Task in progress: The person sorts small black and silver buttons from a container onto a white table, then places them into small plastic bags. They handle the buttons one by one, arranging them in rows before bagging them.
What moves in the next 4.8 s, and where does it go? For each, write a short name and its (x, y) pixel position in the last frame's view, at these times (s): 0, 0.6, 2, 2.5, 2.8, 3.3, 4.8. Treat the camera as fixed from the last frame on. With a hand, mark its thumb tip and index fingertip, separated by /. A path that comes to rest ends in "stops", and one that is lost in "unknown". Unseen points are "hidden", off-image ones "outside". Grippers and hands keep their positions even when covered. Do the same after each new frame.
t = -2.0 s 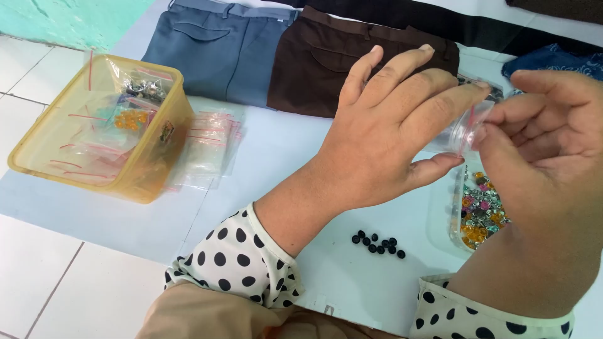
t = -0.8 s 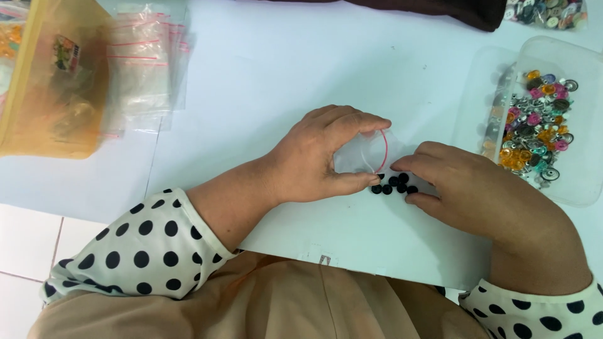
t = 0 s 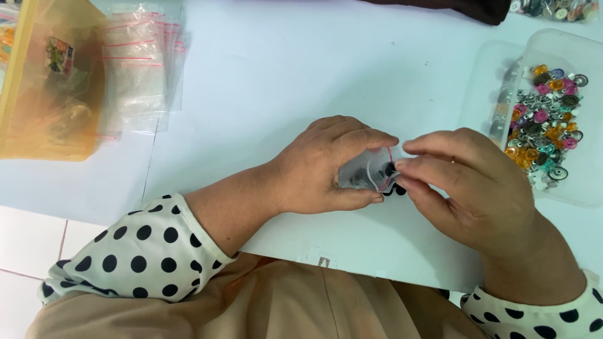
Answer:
small clear zip bag with red seal: (367, 169) (342, 139) (346, 142) (364, 173) (335, 127) (343, 137) (340, 119)
bunch of small black buttons: (386, 170) (313, 154) (313, 149) hidden hidden hidden hidden
bunch of small black buttons: (393, 187) (396, 187) (395, 174) (378, 173) hidden hidden hidden
left hand: (378, 196)/(391, 144) (356, 174)/(361, 108) (357, 179)/(365, 112) (375, 204)/(392, 144) (348, 164)/(353, 88) (355, 174)/(362, 101) (353, 155)/(349, 79)
right hand: (409, 171)/(407, 164) (400, 197)/(388, 187) (401, 177)/(391, 174) (416, 170)/(415, 166) (382, 189)/(380, 181) (379, 185)/(372, 183) (368, 180)/(349, 181)

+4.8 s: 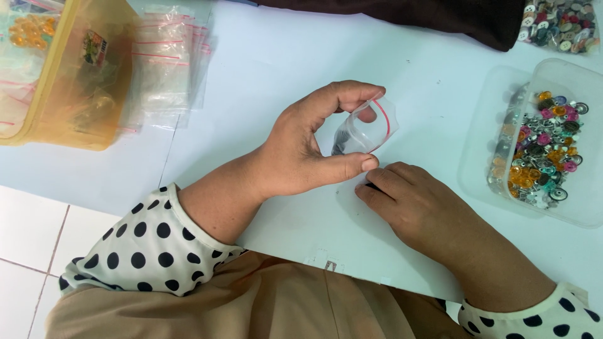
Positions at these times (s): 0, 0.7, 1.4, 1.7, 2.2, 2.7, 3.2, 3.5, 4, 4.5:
small clear zip bag with red seal: (365, 128) (380, 175) (377, 169) (367, 158) (328, 278) (312, 307) (330, 285) (328, 267) stops
bunch of small black buttons: (371, 186) (448, 188) (348, 176) (332, 181) (303, 260) (277, 330) (291, 307) (295, 297) (299, 302) (308, 312)
left hand: (374, 163)/(376, 92) (389, 211)/(408, 150) (383, 205)/(402, 143) (380, 196)/(392, 129) (329, 318)/(333, 251) outside/(293, 282) (313, 311)/(307, 274) (312, 294)/(305, 281) (316, 296)/(308, 283) (307, 286)/(306, 288)
right hand: (381, 189)/(363, 189) (447, 195)/(445, 196) (427, 188)/(427, 179) (412, 188)/(422, 170) (328, 309)/(340, 271) (324, 305)/(320, 283) (327, 292)/(321, 275) (322, 289)/(333, 268) (323, 287)/(339, 268) (333, 286)/(344, 267)

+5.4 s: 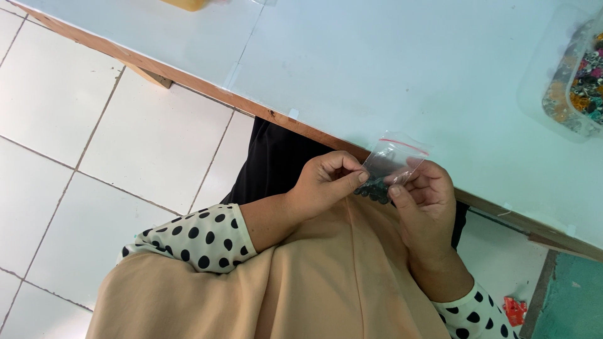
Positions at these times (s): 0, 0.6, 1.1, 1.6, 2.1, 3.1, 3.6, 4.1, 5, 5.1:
small clear zip bag with red seal: (388, 169) (375, 181) (374, 187) (371, 192) (371, 195) (324, 106) outside outside stops
bunch of small black buttons: (373, 190) (360, 199) (360, 204) (358, 203) (348, 209) (256, 111) outside outside hidden hidden
left hand: (366, 174)/(365, 176) (364, 179)/(365, 177) (366, 189)/(369, 185) (361, 183)/(364, 186) (349, 186)/(358, 194) (263, 156)/(266, 145) outside (285, 138)/(338, 82) (379, 176)/(383, 176) (406, 155)/(407, 158)
right hand: (390, 184)/(411, 162) (378, 188)/(385, 175) (389, 185)/(392, 177) (391, 186)/(388, 182) (390, 197)/(386, 193) (319, 68)/(310, 64) outside (306, 80)/(294, 76) (457, 156)/(518, 52) (460, 144)/(539, 37)

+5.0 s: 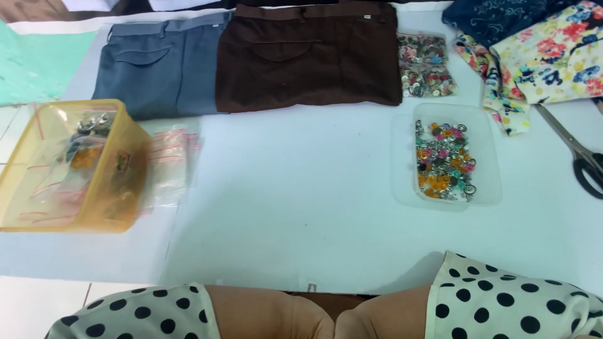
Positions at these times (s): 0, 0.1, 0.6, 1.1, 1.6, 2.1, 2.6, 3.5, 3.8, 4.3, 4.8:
left hand: (306, 315)/(308, 315) (310, 297)/(309, 302) (388, 208)/(398, 175) (375, 219)/(394, 202) (372, 224)/(391, 204) (369, 224)/(386, 203) stops
right hand: (289, 337)/(296, 248) (299, 316)/(307, 232) (414, 154)/(410, 111) (477, 118)/(471, 105) (468, 130)/(448, 127) (460, 128)/(439, 120) (472, 123)/(450, 116) (455, 140)/(427, 133) (445, 143)/(424, 145) (464, 132)/(447, 134) (463, 134)/(447, 133)

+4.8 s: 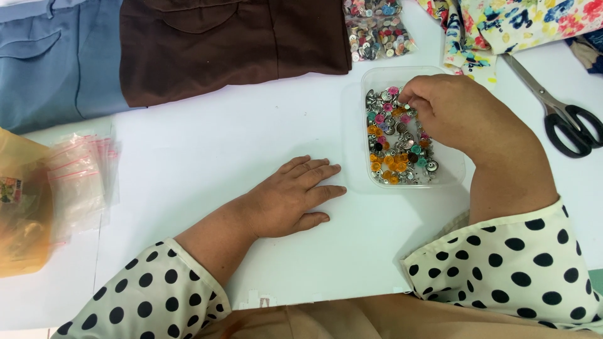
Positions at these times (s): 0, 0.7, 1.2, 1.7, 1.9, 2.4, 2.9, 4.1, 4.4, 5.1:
left hand: (326, 217)/(340, 189) (324, 215)/(337, 191) (323, 215)/(335, 190) (323, 215)/(336, 190) (324, 216)/(338, 188) (323, 212)/(336, 188) (327, 201)/(337, 182) (350, 151)/(344, 153) (274, 221)/(274, 219) (338, 189)/(335, 180)
right hand: (424, 99)/(407, 100) (404, 121)/(402, 120) (399, 125)/(395, 129) (396, 127)/(395, 131) (402, 120)/(398, 123) (403, 126)/(400, 130) (401, 127)/(400, 133) (399, 97)/(391, 105) (309, 204)/(310, 218) (424, 159)/(429, 158)

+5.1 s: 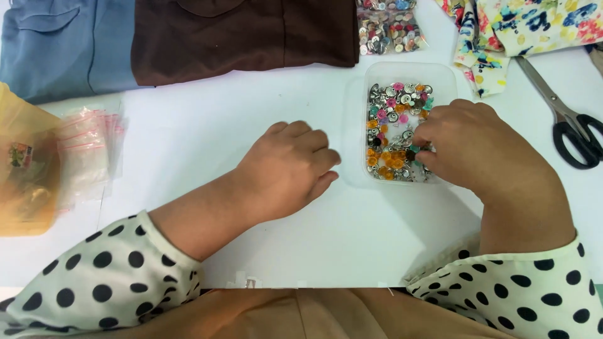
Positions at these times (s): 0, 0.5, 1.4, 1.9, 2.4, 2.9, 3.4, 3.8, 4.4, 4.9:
clear plastic container of mixed buttons: (411, 123) (411, 123) (411, 123) (411, 123) (411, 123) (411, 123) (411, 123) (418, 123) (395, 160) (395, 160)
silver button with black rim: hidden hidden (433, 101) (417, 103) (306, 207) (308, 200) stops
silver button with black rim: hidden hidden hidden (403, 134) hidden hidden hidden (284, 187) stops
left hand: (330, 175)/(328, 166) (370, 130)/(374, 134) (388, 129)/(397, 134) (389, 125)/(391, 135) (278, 180)/(278, 188) (280, 189)/(273, 196) (285, 197)/(281, 195) (279, 188)/(273, 194) (282, 190)/(278, 190) (281, 192)/(278, 188)
right hand: (422, 153)/(427, 153) (413, 150)/(416, 153) (441, 109)/(445, 103) (422, 106)/(428, 99) (302, 202)/(305, 206) (302, 201)/(303, 200) (306, 199)/(305, 196) (455, 94)/(462, 63) (441, 140)/(418, 142) (425, 165)/(416, 146)

